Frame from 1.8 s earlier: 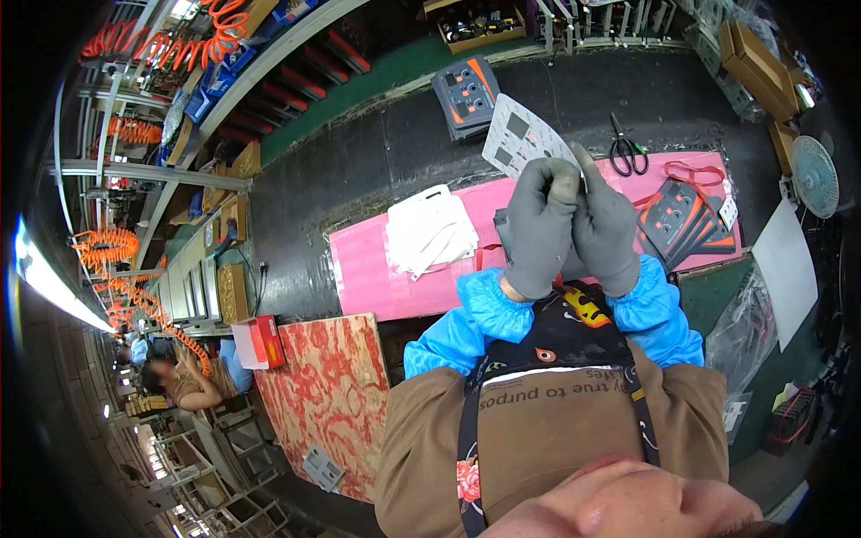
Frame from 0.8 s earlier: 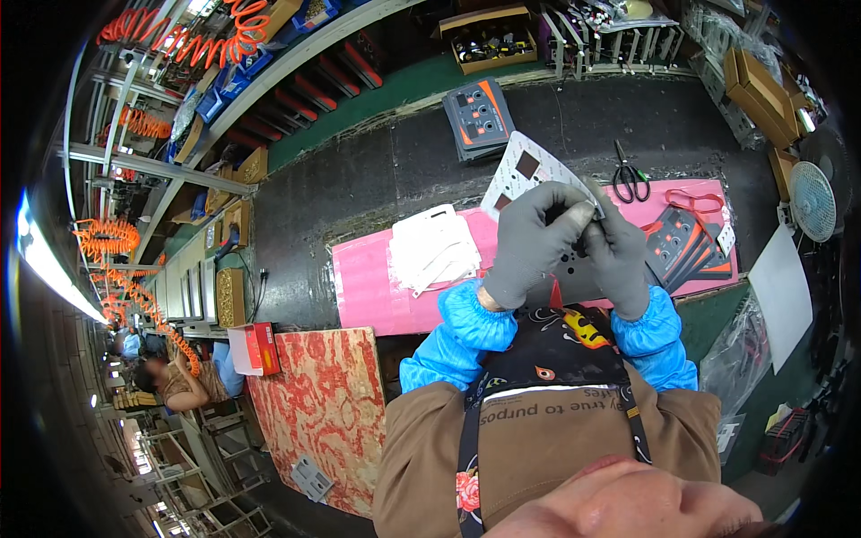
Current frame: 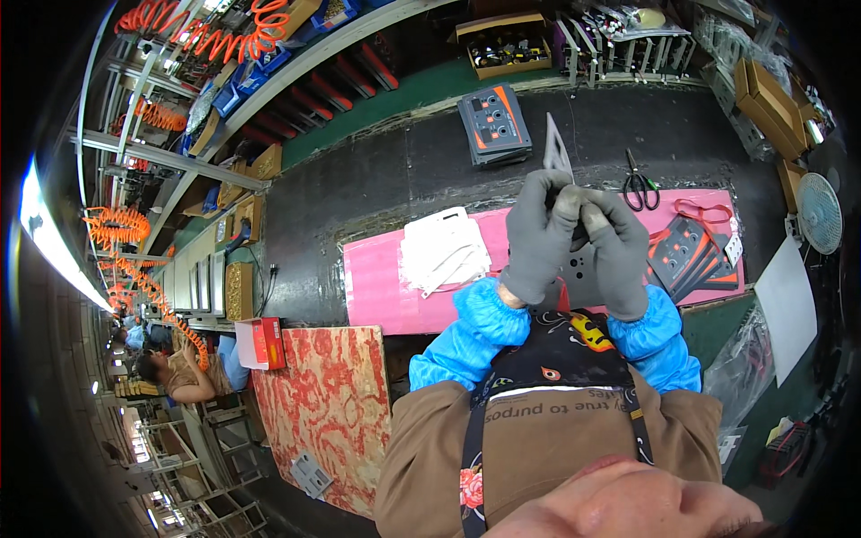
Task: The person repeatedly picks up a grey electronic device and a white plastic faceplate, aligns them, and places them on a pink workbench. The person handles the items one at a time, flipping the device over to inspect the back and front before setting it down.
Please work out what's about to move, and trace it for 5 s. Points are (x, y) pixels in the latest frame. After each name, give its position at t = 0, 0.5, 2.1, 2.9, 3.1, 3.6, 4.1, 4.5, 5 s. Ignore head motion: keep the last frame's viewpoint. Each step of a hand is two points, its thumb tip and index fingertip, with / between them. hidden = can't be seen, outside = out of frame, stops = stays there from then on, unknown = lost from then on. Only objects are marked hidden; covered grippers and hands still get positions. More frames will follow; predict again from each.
grey and orange faceplate sticker: (558, 159) (581, 164) (584, 123) (642, 230) (616, 235) (575, 270) stops
white backing sheet: (556, 156) (535, 170) (445, 247) stops
left hand: (580, 193)/(565, 190) (505, 165)/(517, 172) (538, 142)/(527, 145) (571, 225)/(563, 229) (551, 234)/(545, 241) (525, 276)/(519, 282) stops
right hand: (588, 210)/(575, 195) (627, 178)/(613, 174) (571, 276)/(570, 253) (707, 282)/(699, 267) (696, 254)/(678, 246) (631, 271)/(635, 274) stops

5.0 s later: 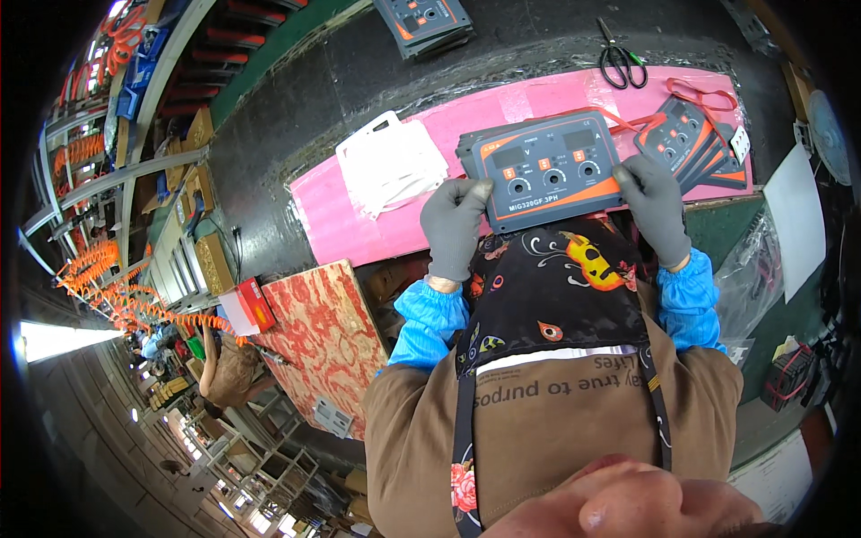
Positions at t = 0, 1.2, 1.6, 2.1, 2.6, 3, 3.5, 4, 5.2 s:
grey plastic panel with holes: (546, 174) (546, 174) (546, 174) (546, 174) (546, 172) (541, 180) (546, 147) hidden hidden
grey and orange faceplate sticker: (671, 133) (671, 133) (671, 133) (671, 133) (671, 133) (671, 133) (671, 133) (677, 138) (615, 82)
left hand: (487, 184)/(482, 192) (488, 186)/(483, 191) (493, 187)/(479, 194) (559, 196)/(547, 145) (503, 223)/(512, 178) (510, 237)/(509, 184) (480, 142)/(483, 120) (482, 134)/(483, 124) (557, 23)/(544, 14)
right hand: (621, 173)/(624, 174) (622, 171)/(626, 174) (620, 173)/(626, 175) (583, 183)/(576, 147) (594, 210)/(588, 168) (610, 212)/(601, 180) (627, 152)/(625, 117) (660, 173)/(683, 138) (656, 104)/(647, 69)

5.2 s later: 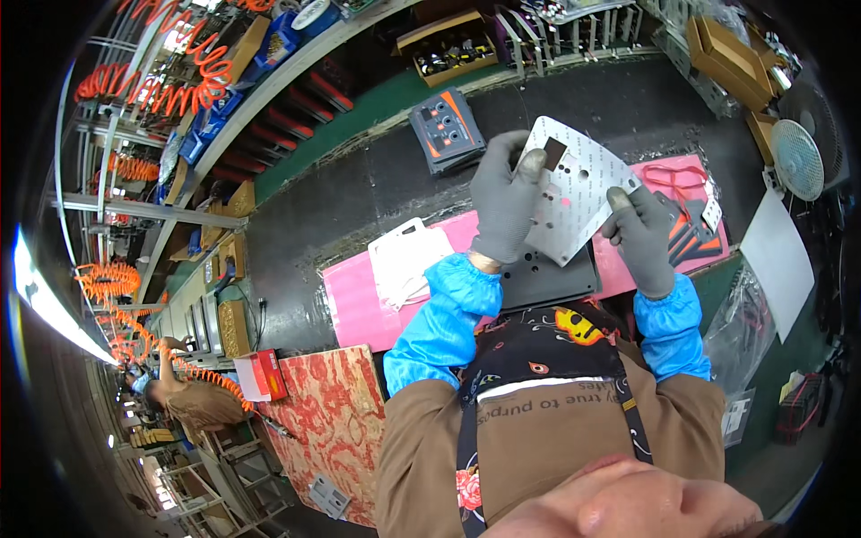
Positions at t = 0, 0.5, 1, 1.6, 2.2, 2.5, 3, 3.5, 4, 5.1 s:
grey and orange faceplate sticker: (576, 188) (515, 174) (518, 172) (516, 168) (513, 171) (509, 172) (548, 188) (576, 171) (608, 170) (537, 244)
white backing sheet: (573, 188) (513, 170) (517, 169) (518, 165) (515, 167) (511, 167) (504, 176) (470, 205) (412, 259) (412, 259)
left hand: (537, 151)/(530, 144) (548, 199)/(558, 204) (549, 198)/(561, 202) (546, 198)/(555, 202) (542, 197)/(552, 202) (551, 203)/(545, 209) (510, 196)/(522, 198) (419, 231)/(423, 239) (372, 268)/(357, 278) (485, 263)/(481, 271)
right hand: (613, 198)/(608, 172) (579, 217)/(557, 168) (569, 217)/(555, 172) (563, 217)/(556, 168) (561, 219)/(550, 171) (561, 218)/(552, 174) (588, 173)/(560, 170) (650, 170)/(638, 166) (698, 192)/(681, 171) (613, 242)/(608, 244)

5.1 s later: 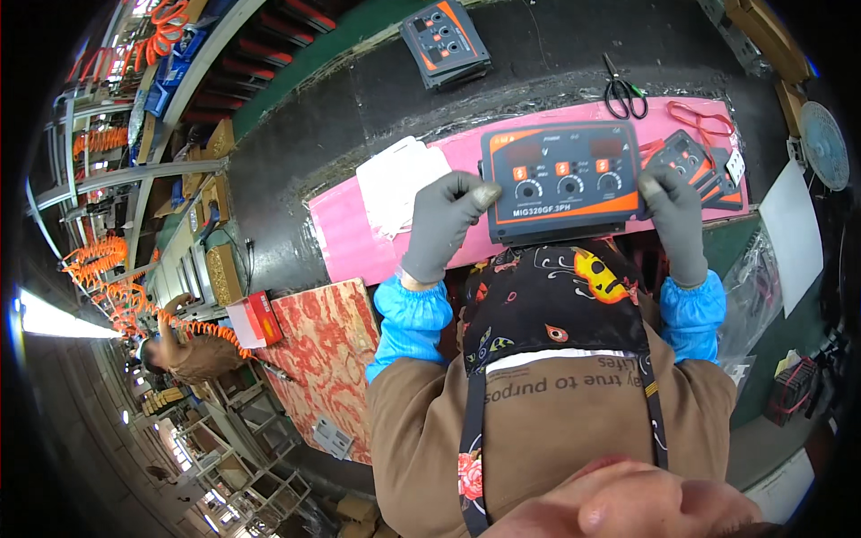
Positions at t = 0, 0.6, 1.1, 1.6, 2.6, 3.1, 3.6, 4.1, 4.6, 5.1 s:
grey and orange faceplate sticker: (562, 172) (545, 187) (545, 185) (546, 186) (545, 183) (547, 183) (546, 186) (550, 187) (558, 203) (547, 14)
grey plastic panel with holes: (557, 195) (557, 195) (557, 195) (557, 195) (557, 195) (557, 195) (557, 195) (551, 195) (558, 209) (546, 22)
left hand: (494, 190)/(488, 199) (492, 201)/(491, 209) (492, 204)/(488, 211) (492, 204)/(489, 211) (492, 203)/(488, 211) (491, 201)/(489, 210) (499, 203)/(472, 209) (535, 246)/(534, 189) (529, 257)/(543, 224) (496, 180)/(479, 149)
right hand: (643, 178)/(637, 180) (615, 188)/(620, 190) (615, 188)/(620, 193) (614, 190)/(619, 193) (615, 192)/(617, 192) (614, 191)/(616, 191) (618, 193)/(628, 193) (597, 240)/(587, 197) (617, 239)/(603, 217) (598, 43)/(593, 45)

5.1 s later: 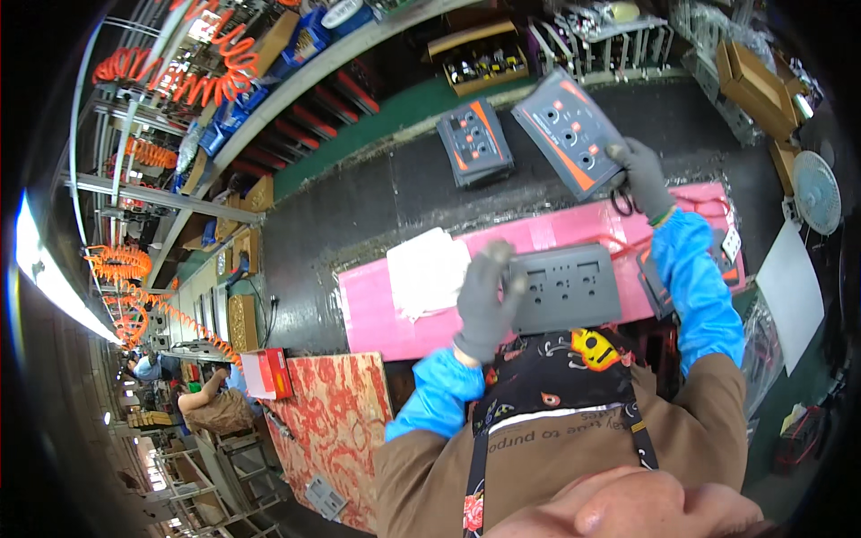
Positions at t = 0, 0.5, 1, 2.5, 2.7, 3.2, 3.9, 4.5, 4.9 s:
grey and orange faceplate sticker: (568, 132) (554, 146) stops
grey plastic panel with holes: (568, 134) (554, 148) stops
grey and orange faceplate sticker: (654, 276) (654, 276) (700, 246) (708, 302) (680, 302) (667, 263) (598, 252) (584, 252) (593, 239)
left hand: (515, 273)/(504, 246) (506, 310)/(485, 285) (530, 292)/(524, 266) (605, 271)/(612, 243) (623, 258)/(619, 243) (641, 278)/(627, 251) (593, 279)/(574, 273) (582, 287)/(571, 275) (579, 267)/(580, 251)
right hand: (611, 149)/(607, 150) (573, 167)/(571, 165) (668, 286)/(685, 256) (654, 277)/(662, 259) (633, 291)/(643, 254) (628, 273)/(639, 236) (585, 295)/(596, 254) (579, 304)/(589, 259) (585, 287)/(595, 243)

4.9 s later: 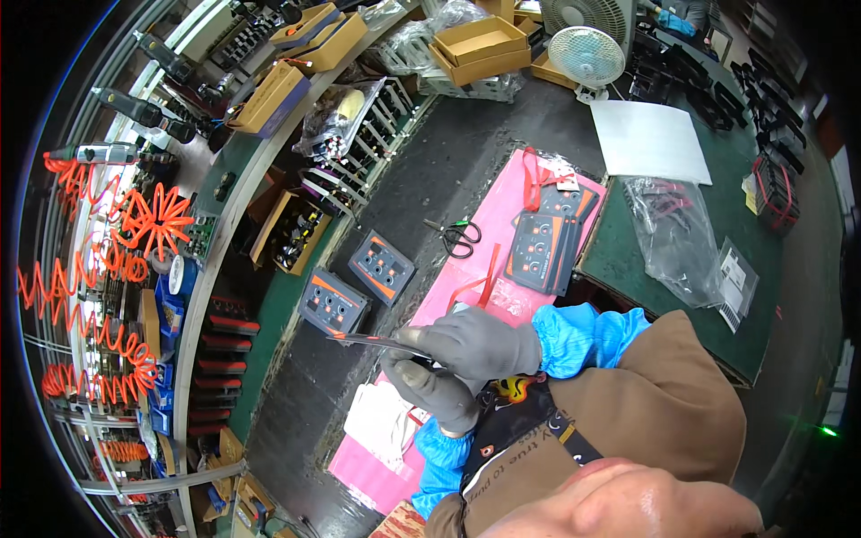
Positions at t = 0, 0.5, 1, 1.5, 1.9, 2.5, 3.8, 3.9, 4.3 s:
grey and orange faceplate sticker: (383, 344) (393, 339) (390, 331) (378, 309) (381, 335) (425, 304) (378, 315) (383, 305) (459, 351)
white backing sheet: hidden hidden hidden (375, 310) (378, 337) (365, 353) (372, 422) stops
left hand: (402, 363)/(411, 343) (406, 348)/(412, 344) (396, 342)/(416, 339) (414, 313)/(426, 317) (419, 312)/(416, 323) (335, 393)/(350, 403) (382, 325)/(381, 331) (380, 342)/(378, 346) (426, 392)/(431, 395)
right hand: (428, 365)/(401, 337) (425, 358)/(400, 328) (423, 350)/(401, 323) (431, 328)/(412, 297) (436, 327)/(407, 301) (459, 253)/(449, 267) (439, 357)/(415, 353) (443, 325)/(426, 304) (502, 304)/(505, 306)

